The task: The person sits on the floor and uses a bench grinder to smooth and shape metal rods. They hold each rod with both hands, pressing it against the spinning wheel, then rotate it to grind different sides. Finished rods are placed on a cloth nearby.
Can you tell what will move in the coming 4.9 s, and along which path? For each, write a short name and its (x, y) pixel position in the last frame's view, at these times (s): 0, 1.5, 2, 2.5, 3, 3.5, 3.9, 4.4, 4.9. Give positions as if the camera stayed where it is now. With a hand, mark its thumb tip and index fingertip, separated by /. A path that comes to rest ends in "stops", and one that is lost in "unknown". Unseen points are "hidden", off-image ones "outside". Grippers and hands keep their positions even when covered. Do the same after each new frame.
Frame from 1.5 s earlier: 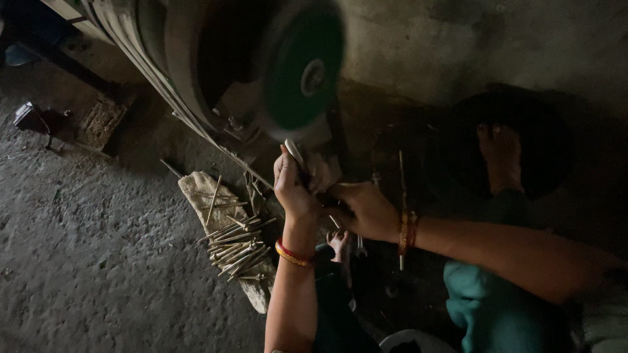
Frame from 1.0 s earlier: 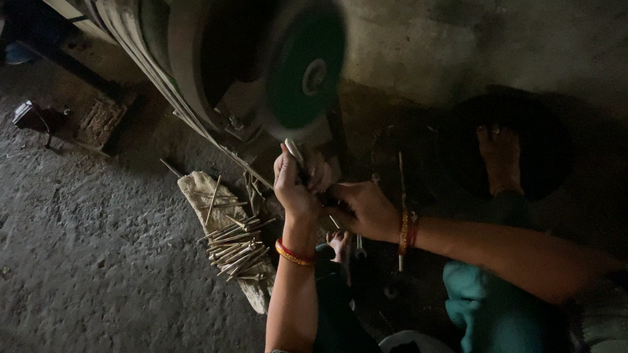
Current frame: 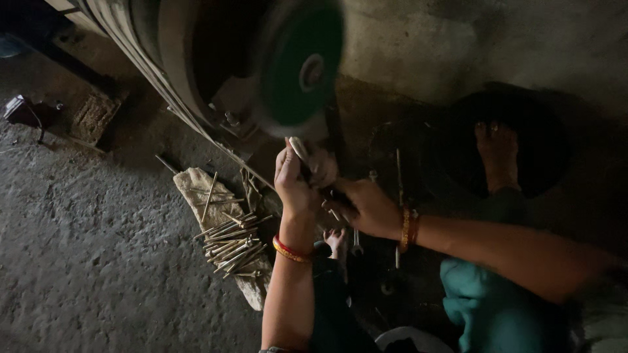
long metal rod: (315, 179) (332, 149) (338, 152) (329, 156) (320, 153) (327, 150) (322, 148) (334, 150) (334, 153)
left hand: (288, 144)/(306, 161) (296, 139)/(323, 121) (308, 140)/(340, 134) (294, 143)/(328, 145) (287, 139)/(317, 141) (293, 138)/(331, 128) (308, 135)/(332, 120) (317, 136)/(348, 124) (309, 138)/(343, 128)
right hand: (328, 204)/(323, 186) (361, 159)/(363, 152) (362, 172)/(370, 167) (353, 171)/(360, 164) (339, 171)/(345, 161) (345, 169)/(351, 159) (330, 170)/(340, 160) (344, 169)/(362, 169) (341, 174)/(355, 166)

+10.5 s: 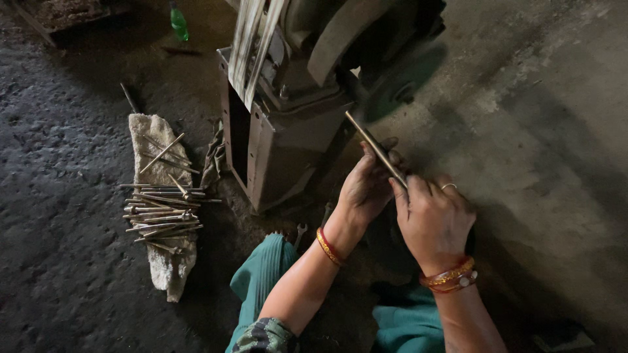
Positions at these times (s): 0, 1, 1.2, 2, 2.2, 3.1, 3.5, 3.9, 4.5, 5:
long metal rod: (384, 159) (390, 166) (387, 165) (392, 167) (394, 167) (391, 166) (395, 168) (394, 168) (387, 163) (391, 162)
left hand: (365, 146)/(392, 144) (368, 151)/(390, 162) (364, 149)/(391, 155) (371, 149)/(402, 154) (375, 151)/(404, 156) (374, 151)/(398, 158) (379, 154)/(400, 161) (378, 154)/(400, 157) (369, 147)/(395, 149) (373, 148)/(397, 155)
right hand: (393, 180)/(413, 195) (398, 192)/(416, 206) (391, 193)/(413, 192) (401, 189)/(420, 201) (403, 191)/(422, 204) (406, 192)/(417, 202) (411, 192)/(420, 207) (416, 188)/(408, 212) (411, 182)/(400, 205) (401, 197)/(423, 199)

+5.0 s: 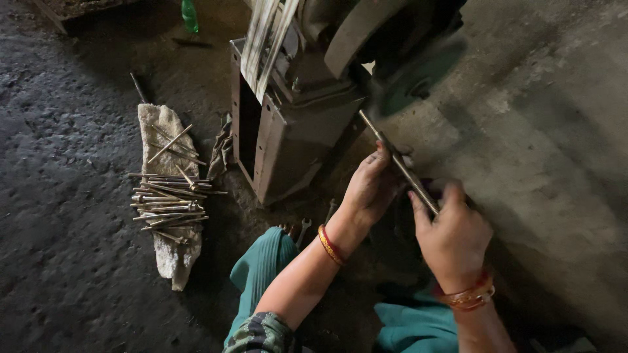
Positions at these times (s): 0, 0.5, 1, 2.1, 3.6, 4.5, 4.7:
long metal rod: (398, 160) (403, 159) (401, 154) (394, 154) (380, 163) (354, 126) (354, 125)
left hand: (380, 145)/(404, 153) (384, 141)/(410, 146) (388, 142)/(409, 147) (384, 141)/(405, 143) (319, 161)/(324, 147) (301, 90)/(307, 86) (303, 85)/(309, 81)
right hand: (408, 195)/(429, 198) (415, 183)/(431, 190) (418, 180)/(429, 192) (425, 175)/(408, 197) (455, 170)/(445, 171) (396, 160)/(402, 156) (394, 160)/(400, 156)

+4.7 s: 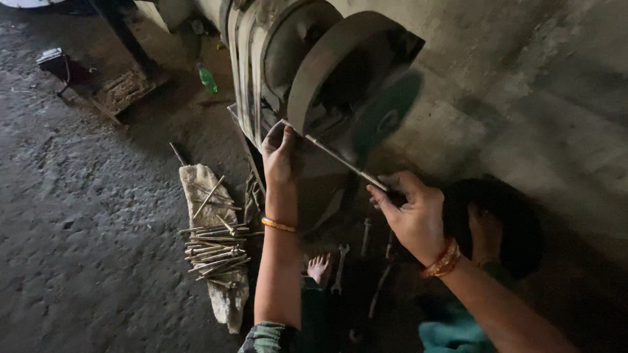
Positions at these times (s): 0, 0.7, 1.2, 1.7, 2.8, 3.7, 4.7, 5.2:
left hand: (288, 127)/(294, 122) (291, 123)/(297, 117) (293, 122)/(297, 113) (296, 125)/(296, 112) (287, 123)/(291, 115) (286, 124)/(290, 120) (294, 125)/(297, 121) (308, 131)/(310, 123)
right hand: (373, 188)/(379, 182) (373, 190)/(381, 187) (375, 198)/(383, 191) (366, 187)/(371, 186) (361, 188)/(368, 181) (358, 190)/(365, 181) (366, 190)/(381, 183) (375, 202)/(393, 200)

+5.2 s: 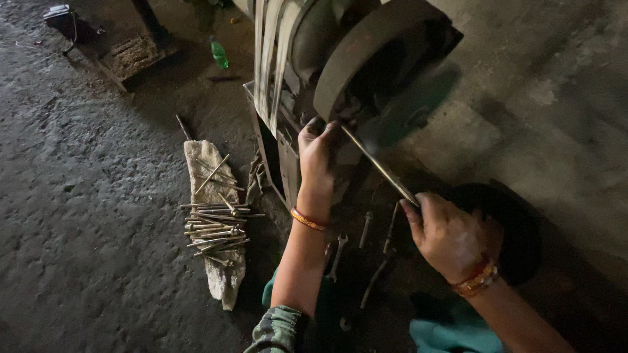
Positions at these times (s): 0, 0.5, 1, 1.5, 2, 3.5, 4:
long metal rod: (371, 158) (373, 160) (373, 164) (376, 166) (380, 167) stops
left hand: (335, 121)/(337, 112) (336, 119)/(341, 110) (338, 118)/(341, 111) (344, 118)/(348, 122) (348, 117)/(349, 126) stops
right hand: (403, 201)/(421, 200) (415, 199)/(414, 225) (397, 210)/(405, 231) (407, 215)/(416, 244) (419, 213)/(423, 239) (419, 213)/(432, 247) (431, 204)/(440, 238)

